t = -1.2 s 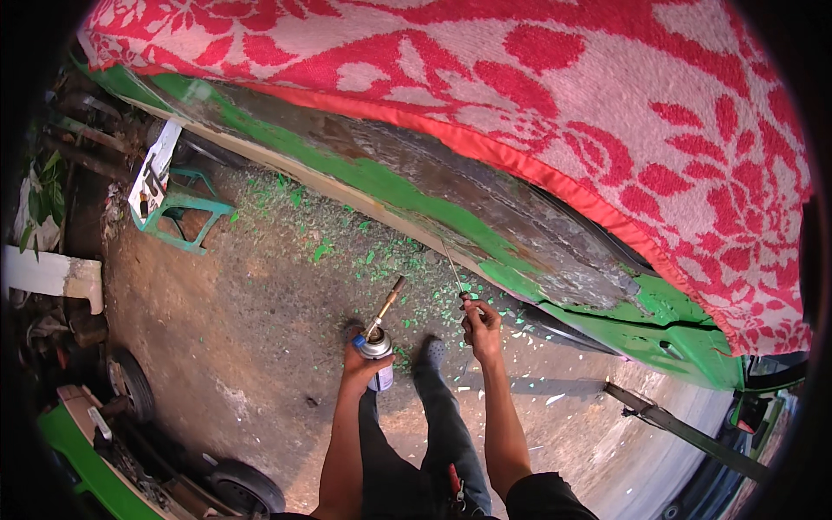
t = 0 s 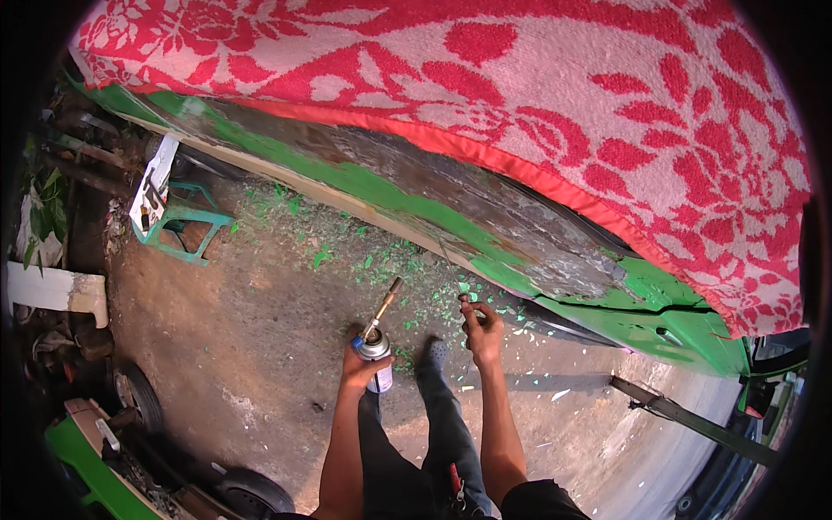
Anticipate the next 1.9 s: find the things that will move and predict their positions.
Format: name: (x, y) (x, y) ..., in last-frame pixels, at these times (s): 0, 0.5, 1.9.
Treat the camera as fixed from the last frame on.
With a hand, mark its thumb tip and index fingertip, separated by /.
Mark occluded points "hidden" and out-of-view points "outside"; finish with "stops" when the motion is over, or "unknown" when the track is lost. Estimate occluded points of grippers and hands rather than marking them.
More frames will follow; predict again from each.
gas canister blowtorch: (376, 347) (376, 346) (277, 393)
thin metal paint scraper: (460, 290) (449, 274) (420, 408)
left hand: (395, 361)/(375, 339) (394, 361)/(379, 340) (293, 415)/(275, 381)
right hand: (465, 304)/(463, 312) (457, 289)/(461, 296) (422, 427)/(415, 427)

